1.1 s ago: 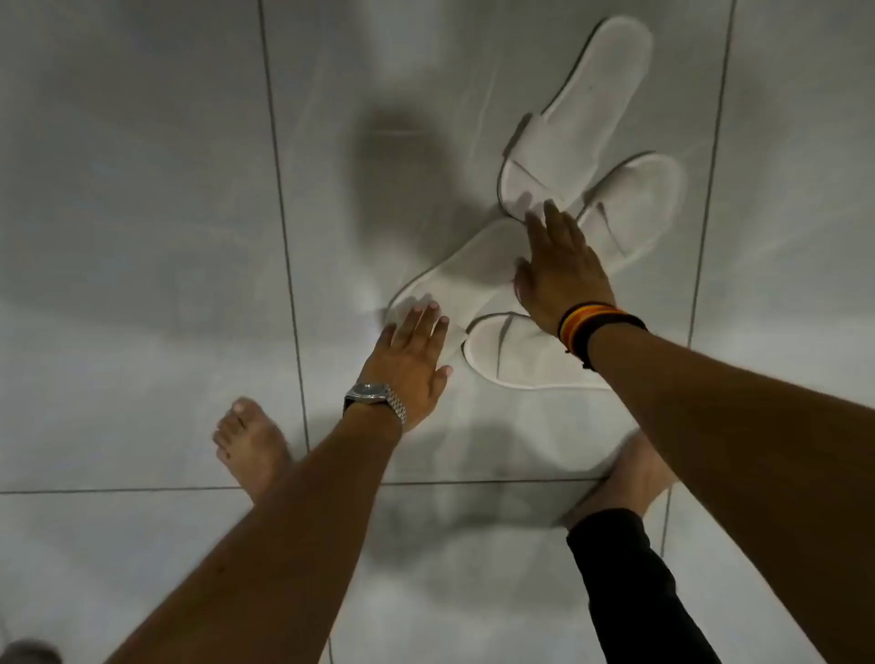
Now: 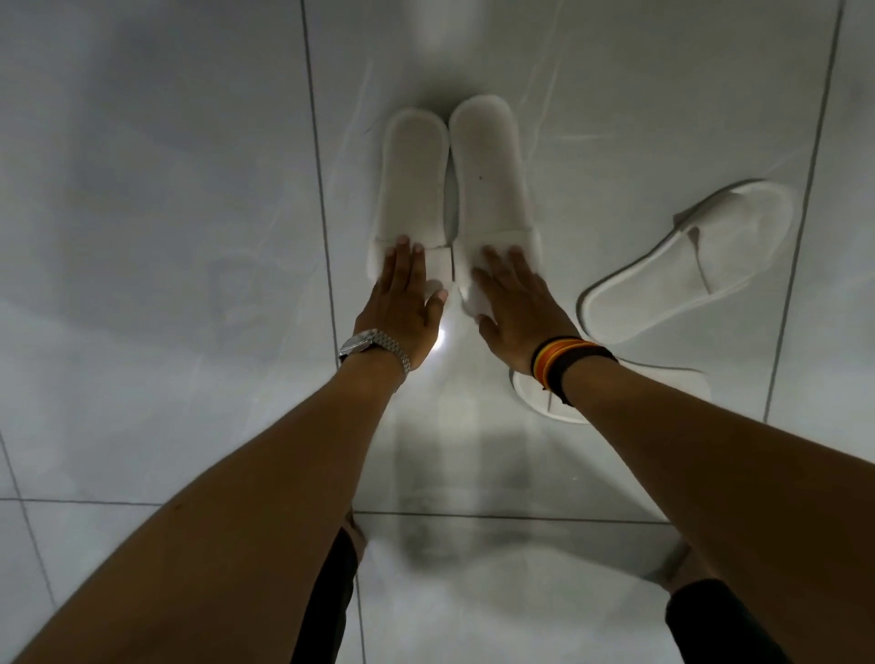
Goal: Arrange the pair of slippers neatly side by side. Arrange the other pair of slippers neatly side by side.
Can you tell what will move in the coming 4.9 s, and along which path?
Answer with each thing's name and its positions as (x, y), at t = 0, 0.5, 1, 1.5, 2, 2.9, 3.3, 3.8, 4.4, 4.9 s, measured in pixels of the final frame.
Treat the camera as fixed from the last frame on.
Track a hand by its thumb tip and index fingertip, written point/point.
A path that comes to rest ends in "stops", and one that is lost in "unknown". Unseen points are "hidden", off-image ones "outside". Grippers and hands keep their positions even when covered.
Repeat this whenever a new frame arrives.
white slipper: (412, 200) (360, 220) (360, 229) stops
white slipper: (494, 201) (443, 226) stops
white slipper: (622, 387) (622, 387) (625, 394) (628, 370) (599, 283) (637, 286) (647, 323) (787, 363) (787, 340) (809, 257)
white slipper: (686, 263) (686, 263) (701, 267) (733, 259) (785, 242) (701, 269) (689, 248) (618, 284) (607, 305) (663, 238)
left hand: (434, 289)/(411, 246) (398, 327)/(381, 270) (631, 435)/(595, 389) (600, 392)/(592, 350) (601, 290)/(584, 253) (597, 264)/(670, 209) (611, 303)/(637, 238) (643, 342)/(635, 288) (625, 344)/(618, 295) (694, 288)/(700, 236)
right hand: (478, 316)/(475, 268) (474, 312)/(476, 259) (669, 293)/(697, 234) (756, 276)/(747, 253) (762, 227)/(804, 235) (609, 383)/(620, 323) (681, 383)/(658, 337) (689, 372)/(726, 321) (727, 379)/(734, 337) (724, 309)/(743, 261)

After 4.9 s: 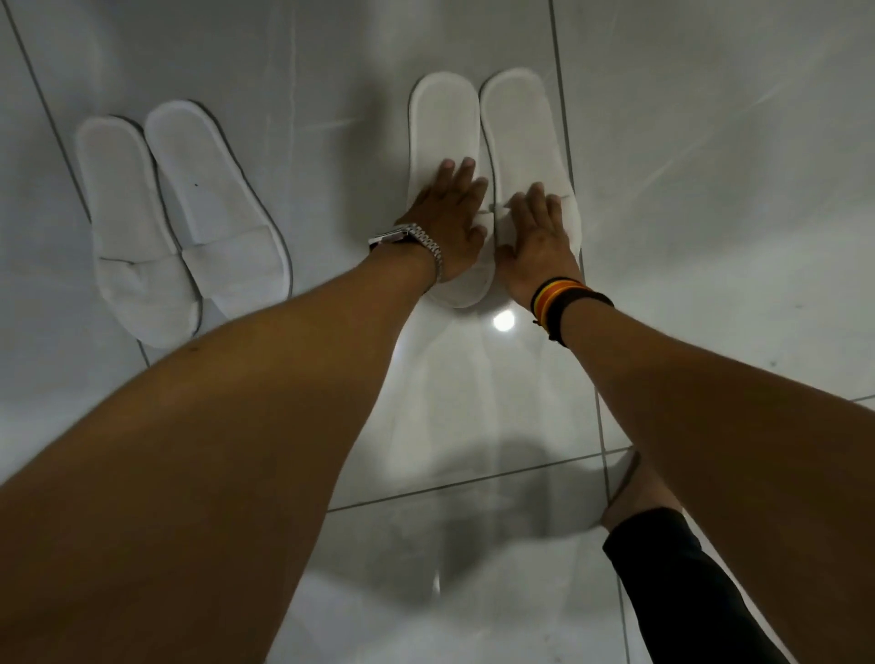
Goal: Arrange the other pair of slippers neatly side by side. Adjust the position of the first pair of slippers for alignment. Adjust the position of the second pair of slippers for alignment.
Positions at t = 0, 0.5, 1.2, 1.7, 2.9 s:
white slipper: (134, 230) (134, 230) outside outside hidden
white slipper: (219, 212) (219, 212) (16, 255) outside (110, 272)
white slipper: (529, 171) (383, 303) (383, 303) (383, 303) (730, 106)
white slipper: (447, 186) (447, 193) (447, 193) (447, 193) (599, 134)
left hand: (478, 228)/(477, 177) (245, 295)/(195, 254) (41, 326)/(4, 305) (25, 340)/outside (618, 238)/(586, 194)
right hand: (508, 243)/(520, 195) (330, 315)/(308, 253) (109, 366)/(88, 312) (110, 370)/(94, 316) (647, 240)/(648, 177)

